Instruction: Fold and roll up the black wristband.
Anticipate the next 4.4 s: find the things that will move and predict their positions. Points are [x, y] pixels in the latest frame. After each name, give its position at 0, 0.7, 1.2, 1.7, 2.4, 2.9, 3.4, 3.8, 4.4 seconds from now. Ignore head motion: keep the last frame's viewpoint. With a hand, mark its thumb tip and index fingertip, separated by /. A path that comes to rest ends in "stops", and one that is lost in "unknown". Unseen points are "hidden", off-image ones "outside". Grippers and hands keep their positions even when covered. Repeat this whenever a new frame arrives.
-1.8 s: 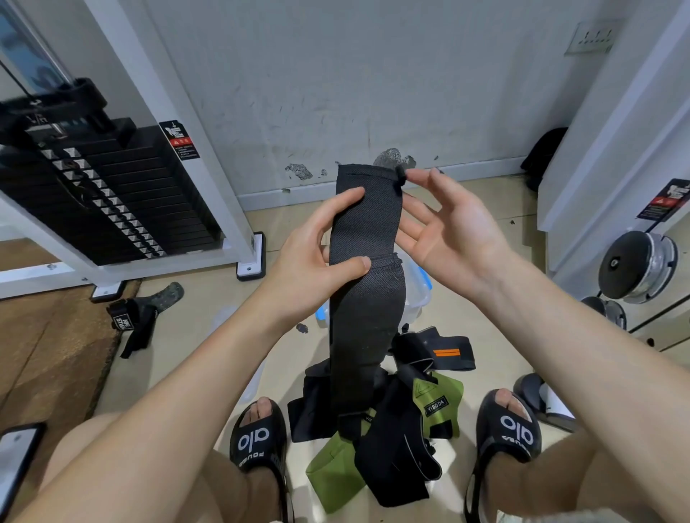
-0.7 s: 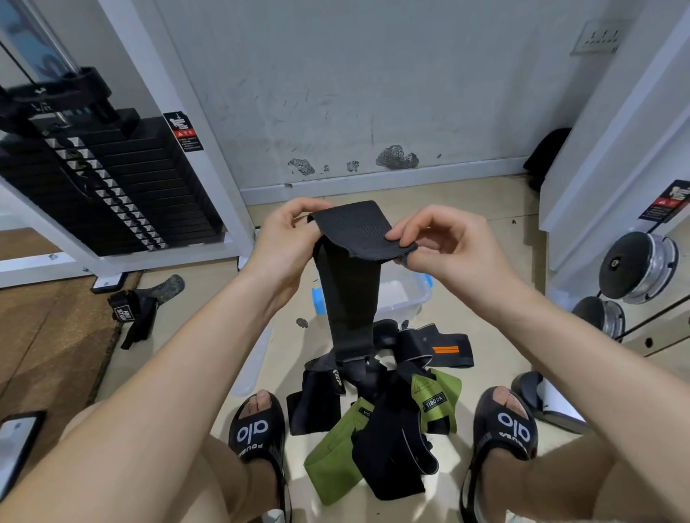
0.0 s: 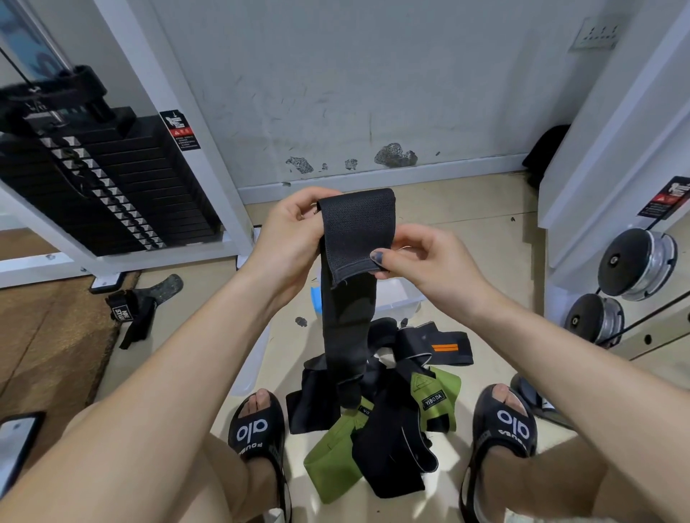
black wristband: [350, 278] [351, 279] [355, 282] [376, 270] [362, 268] [362, 271] [359, 269] [367, 270] [366, 266]
left hand: [345, 216]/[348, 205] [344, 212]/[350, 202] [342, 213]/[351, 207] [344, 190]/[383, 211] [340, 205]/[355, 200] [340, 216]/[358, 209] [337, 210]/[329, 206] [344, 222]/[356, 215] [349, 213]/[369, 212]
right hand: [378, 257]/[374, 250] [378, 267]/[388, 256] [376, 264]/[385, 258] [390, 238]/[390, 229] [378, 236]/[401, 221] [387, 230]/[395, 229] [394, 228]/[392, 226] [385, 234]/[385, 235] [385, 223]/[377, 226]

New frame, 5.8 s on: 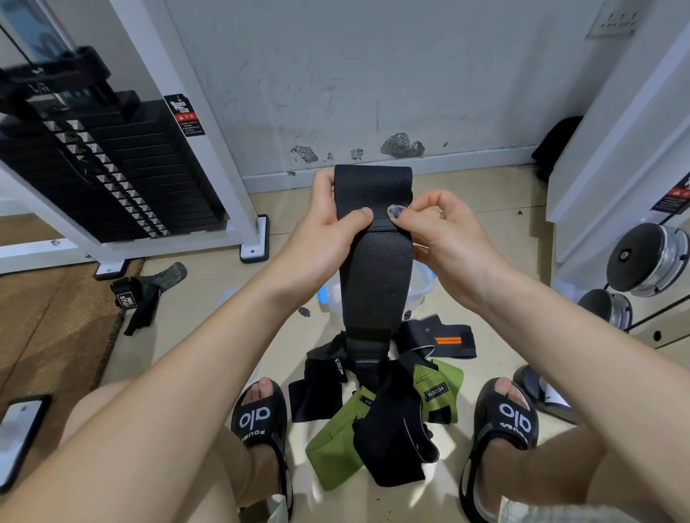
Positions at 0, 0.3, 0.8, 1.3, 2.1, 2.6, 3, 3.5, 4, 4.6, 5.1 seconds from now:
black wristband: [375, 259] [376, 258] [359, 230] [347, 241] [359, 246] [382, 252] [370, 263] [373, 244] [366, 250] [375, 242] [373, 252]
left hand: [368, 210]/[360, 187] [380, 210]/[368, 191] [347, 184]/[347, 165] [330, 175]/[328, 153] [363, 214]/[365, 185] [362, 201]/[368, 176] [360, 210]/[362, 200] [354, 203]/[360, 181] [349, 194]/[349, 177] [356, 196]/[363, 179] [363, 205]/[370, 182]
right hand: [390, 212]/[407, 209] [393, 208]/[391, 199] [360, 274]/[354, 264] [365, 329]/[355, 314] [375, 248]/[360, 218] [387, 201]/[382, 190] [391, 217]/[383, 194] [393, 202]/[376, 183] [425, 169]/[395, 166] [410, 174]/[412, 178] [408, 192]/[433, 190]

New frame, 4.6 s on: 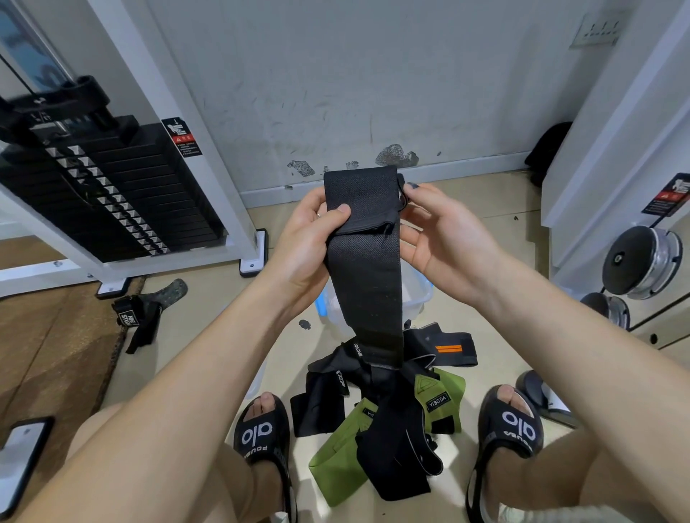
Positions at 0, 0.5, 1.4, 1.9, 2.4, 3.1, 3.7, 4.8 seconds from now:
black wristband: [367, 257] [365, 266] [364, 274] [359, 277] [368, 273] [359, 272] [374, 270] [361, 269]
left hand: [347, 212]/[353, 195] [354, 221]/[360, 198] [353, 231]/[357, 220] [343, 230]/[350, 217] [350, 214]/[369, 209] [353, 214]/[351, 210] [362, 223]/[364, 212] [353, 216]/[355, 205]
right hand: [397, 190]/[400, 195] [397, 207]/[421, 205] [385, 211]/[396, 198] [393, 229]/[383, 224] [382, 227]/[388, 210] [382, 213]/[372, 214] [388, 213]/[388, 209] [386, 215]/[382, 198]

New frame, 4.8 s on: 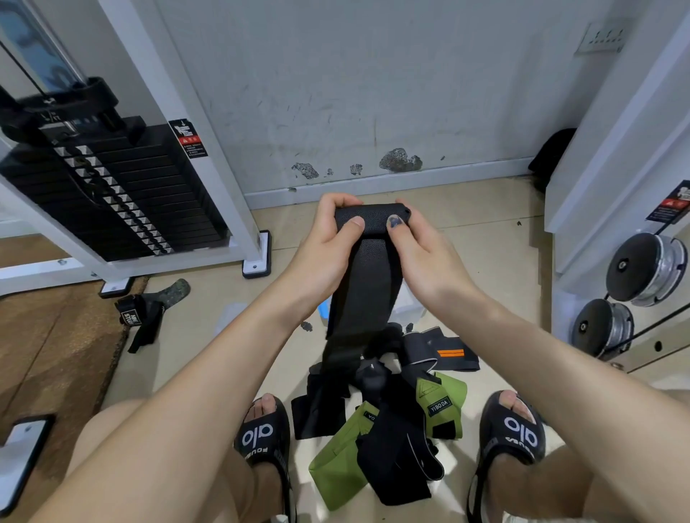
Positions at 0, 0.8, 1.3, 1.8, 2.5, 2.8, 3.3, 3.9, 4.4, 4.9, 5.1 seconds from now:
black wristband: [365, 272] [365, 267] [376, 269] [372, 259] [360, 272] [370, 264] [358, 285] [366, 258] [374, 271] [370, 278] [375, 267]
left hand: [358, 219]/[360, 208] [357, 218]/[358, 204] [362, 220]/[361, 200] [361, 224]/[366, 203] [364, 218]/[369, 202] [356, 220]/[361, 201] [361, 224]/[367, 205] [364, 207]/[363, 202] [363, 202]/[360, 214] [356, 220]/[353, 200] [361, 206]/[356, 203]
right hand: [391, 218]/[387, 202] [394, 208]/[380, 202] [385, 223]/[380, 207] [388, 223]/[385, 205] [389, 229]/[385, 205] [387, 231]/[377, 209] [387, 225]/[378, 206] [385, 222]/[385, 200] [380, 234]/[381, 205] [380, 214]/[372, 206] [383, 220]/[379, 198]

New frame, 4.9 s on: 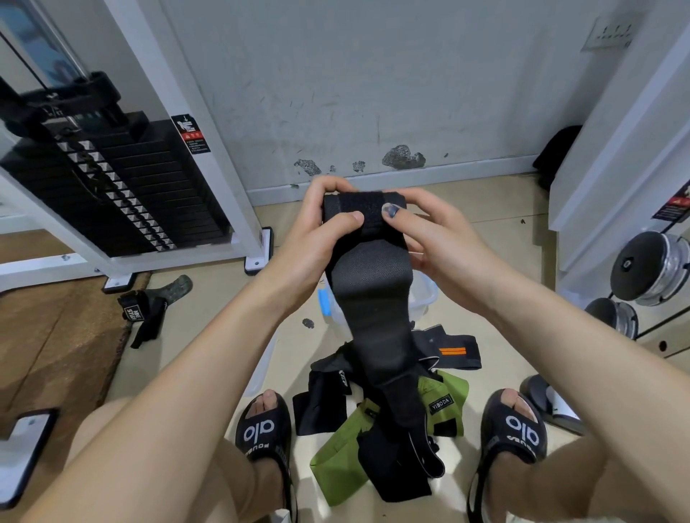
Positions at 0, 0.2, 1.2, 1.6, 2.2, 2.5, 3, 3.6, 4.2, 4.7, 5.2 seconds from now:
black wristband: [372, 275] [377, 264] [368, 252] [370, 264] [370, 269] [370, 266] [388, 271] [370, 257] [368, 254] [366, 253] [358, 253]
left hand: [359, 216]/[356, 196] [364, 203]/[359, 199] [356, 195]/[354, 199] [349, 195]/[355, 195] [350, 193]/[355, 202] [351, 194]/[356, 204] [370, 218]/[364, 207] [370, 246]/[368, 211] [361, 224]/[356, 202] [369, 229]/[362, 192] [357, 210]/[362, 208]
right hand: [383, 210]/[375, 202] [386, 217]/[382, 195] [363, 251]/[358, 240] [362, 235]/[357, 231] [367, 244]/[355, 232] [369, 242]/[355, 241] [376, 243]/[363, 249] [385, 210]/[358, 226] [380, 215]/[374, 201] [383, 225]/[378, 210] [373, 234]/[372, 203]

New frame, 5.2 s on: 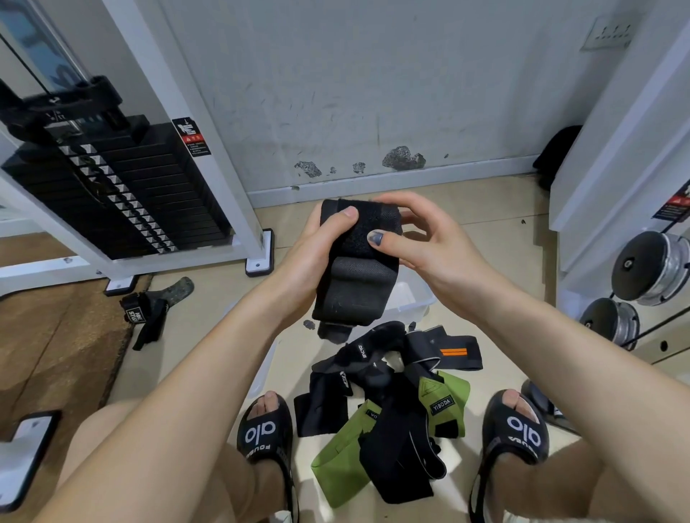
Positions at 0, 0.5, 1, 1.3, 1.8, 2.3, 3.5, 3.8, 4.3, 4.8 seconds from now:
black wristband: [358, 254] [362, 254] [362, 261] [362, 256] [363, 249] [348, 251] [372, 248] [368, 247] [373, 252] [376, 257]
left hand: [357, 212]/[362, 210] [358, 227]/[355, 209] [357, 232]/[358, 226] [353, 251]/[359, 218] [357, 210]/[366, 229] [338, 231]/[349, 224] [374, 228]/[378, 231] [361, 202]/[399, 237] [364, 229]/[374, 216] [364, 221]/[372, 241]
right hand: [372, 236]/[371, 205] [376, 225]/[371, 218] [374, 245]/[375, 206] [374, 224]/[370, 209] [368, 251]/[370, 208] [405, 284]/[364, 217] [379, 218]/[387, 219] [386, 217]/[372, 220] [381, 212]/[376, 208] [388, 215]/[384, 236]

